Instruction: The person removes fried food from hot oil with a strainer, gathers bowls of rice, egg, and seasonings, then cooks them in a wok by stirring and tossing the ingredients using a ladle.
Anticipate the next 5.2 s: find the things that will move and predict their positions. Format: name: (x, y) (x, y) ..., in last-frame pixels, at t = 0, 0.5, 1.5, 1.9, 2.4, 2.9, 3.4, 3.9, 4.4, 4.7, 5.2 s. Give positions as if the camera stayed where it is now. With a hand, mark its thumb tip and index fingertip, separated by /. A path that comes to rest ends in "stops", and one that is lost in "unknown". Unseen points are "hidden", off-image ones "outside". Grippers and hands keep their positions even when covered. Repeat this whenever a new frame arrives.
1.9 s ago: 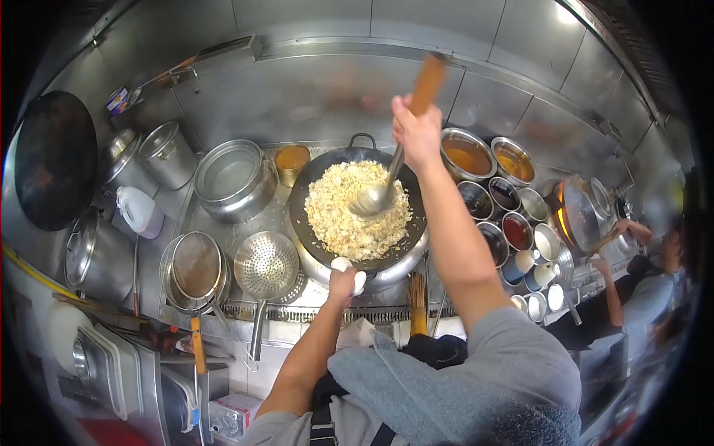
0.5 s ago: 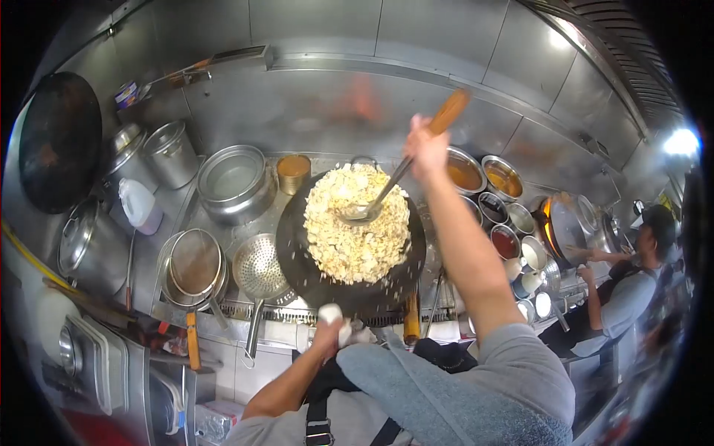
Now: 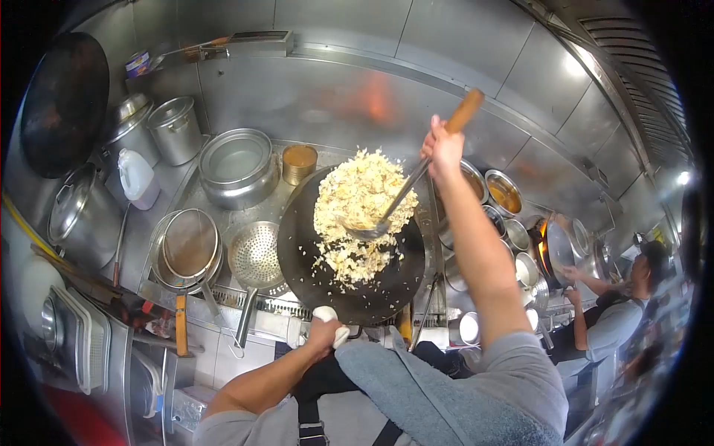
black wok of fried rice: (350, 245) (362, 213) (362, 213) (362, 213) (362, 213) (362, 213) (365, 211) (358, 212) (362, 213) stops
metal ladle with wooden handle: (411, 184) (391, 197) (405, 207) (390, 195) (387, 187) (402, 192) (423, 165) (388, 180) (420, 199) (443, 197) (415, 187)
small white cloth: (330, 324) (319, 328) (256, 348) (258, 354) (259, 352) (307, 315) (346, 275) stops
left hand: (339, 314)/(340, 306) (311, 303)/(327, 310) (269, 333)/(266, 328) (272, 345)/(268, 342) (272, 343)/(265, 337) (310, 293)/(314, 296) (356, 265)/(356, 264) (353, 266)/(352, 263) (355, 266)/(354, 268) (354, 264)/(354, 266) (353, 266)/(348, 273)
right hand: (434, 113)/(437, 127) (398, 156)/(403, 159) (402, 149)/(407, 167) (399, 155)/(401, 166) (377, 147)/(387, 162) (420, 141)/(421, 155) (432, 121)/(435, 135) (392, 141)/(396, 154) (428, 152)/(430, 170) (461, 154)/(459, 167) (433, 138)/(434, 150)

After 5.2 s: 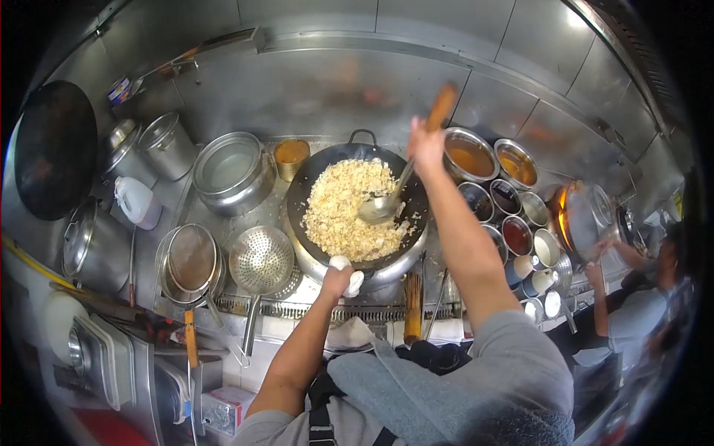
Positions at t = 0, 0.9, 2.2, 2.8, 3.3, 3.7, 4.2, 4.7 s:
black wok of fried rice: (357, 206) (353, 248) (353, 204) stops
metal ladle with wooden handle: (406, 174) (453, 157) (357, 247) stops
small white cloth: (347, 273) (355, 307) (283, 323) stops
wire spider strainer with wooden handle: (189, 277) (189, 277) (189, 277) (130, 292) (128, 311) (122, 313) (138, 297) (164, 277)
fine mesh strainer with metal handle: (192, 256) (192, 256) (192, 256) (173, 245) (191, 270) (196, 273) (176, 250) (200, 250)
golden fried food piece: hidden hidden hidden (199, 285) (199, 285) (179, 291) (157, 270) (162, 278)
perforated steel skimmer: (261, 260) (261, 260) (246, 269) (264, 264) stops
left hand: (349, 267)/(346, 272) (346, 302)/(347, 299) (227, 344)/(211, 332) (176, 355)/(170, 352) (178, 388)/(174, 383) (170, 392)/(166, 387) (175, 371)/(171, 368) (188, 360)/(192, 355)
right hand: (414, 117)/(418, 131) (504, 61)/(513, 83) (315, 310)/(311, 312) (232, 298)/(220, 281) (214, 256)/(208, 248) (248, 288)/(244, 278) (237, 310)/(230, 290) (258, 308)/(252, 292)

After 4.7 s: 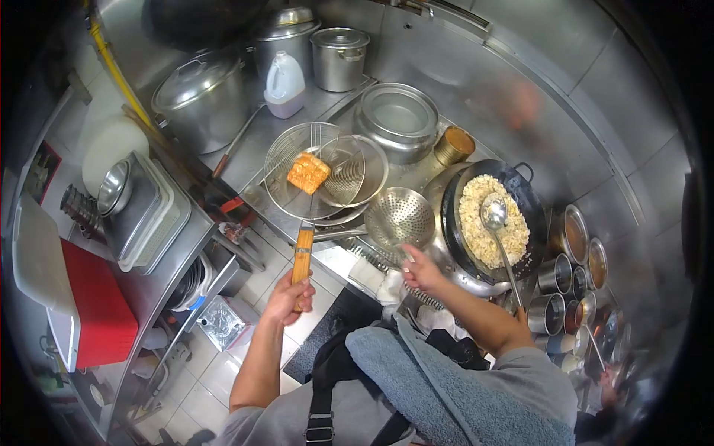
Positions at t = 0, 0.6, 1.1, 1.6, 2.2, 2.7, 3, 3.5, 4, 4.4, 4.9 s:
black wok of fried rice: (495, 221) (495, 221) (496, 255) (491, 256) (494, 225) stops
metal ladle with wooden handle: (507, 262) (529, 264) (610, 244) (595, 230) (605, 226) (576, 225) (577, 233) (567, 244) (531, 233) (507, 287) (507, 287)
wire spider strainer with wooden handle: (310, 173) (339, 183) (339, 183) (339, 183) (339, 183) (345, 182) (346, 182) (352, 183) (335, 179) (343, 170) (335, 153)
fine mesh strainer with metal handle: (353, 171) (328, 181) stops
golden fried food piece: (308, 173) (336, 181) (336, 181) (336, 181) (336, 181) (342, 182) (342, 181) (348, 181) (331, 177) (340, 167) (336, 150)
left hand: (306, 275)/(309, 271) (436, 256)/(443, 248) (523, 314)/(510, 312) (514, 315)/(500, 313) (494, 285)/(496, 278) (325, 267)/(316, 248) (313, 249)/(302, 234) (334, 267)/(329, 261) (276, 256)/(275, 254) (295, 242)/(294, 240) (278, 238)/(282, 231)
right hand: (404, 260)/(401, 242) (538, 305)/(539, 296) (669, 213)/(664, 213) (640, 180)/(633, 192) (664, 187)/(655, 194) (609, 200)/(603, 205) (600, 193)/(597, 200) (601, 211)/(598, 220) (565, 230)/(559, 235) (505, 341)/(511, 328) (475, 400)/(480, 389)

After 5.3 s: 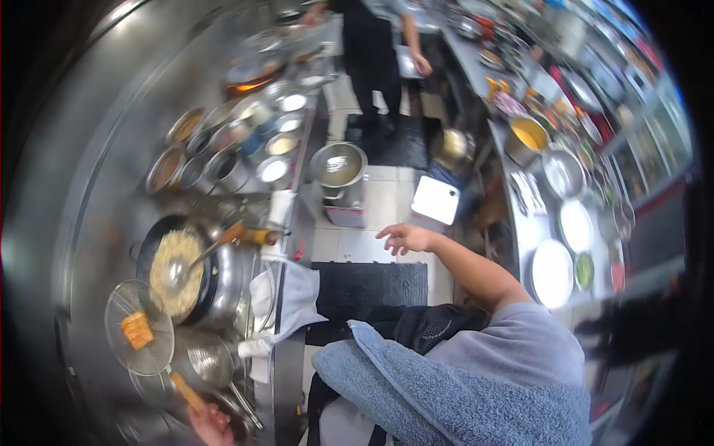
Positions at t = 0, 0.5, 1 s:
wire spider strainer with wooden handle: (139, 328) (363, 156) (588, 156)
golden fried food piece: (137, 330) (361, 153) (591, 159)
left hand: (202, 403)/(188, 398) (346, 276)/(345, 267) (544, 193)/(542, 188)
right hand: (390, 241)/(379, 236) (502, 281)/(496, 273) (515, 334)/(512, 327)

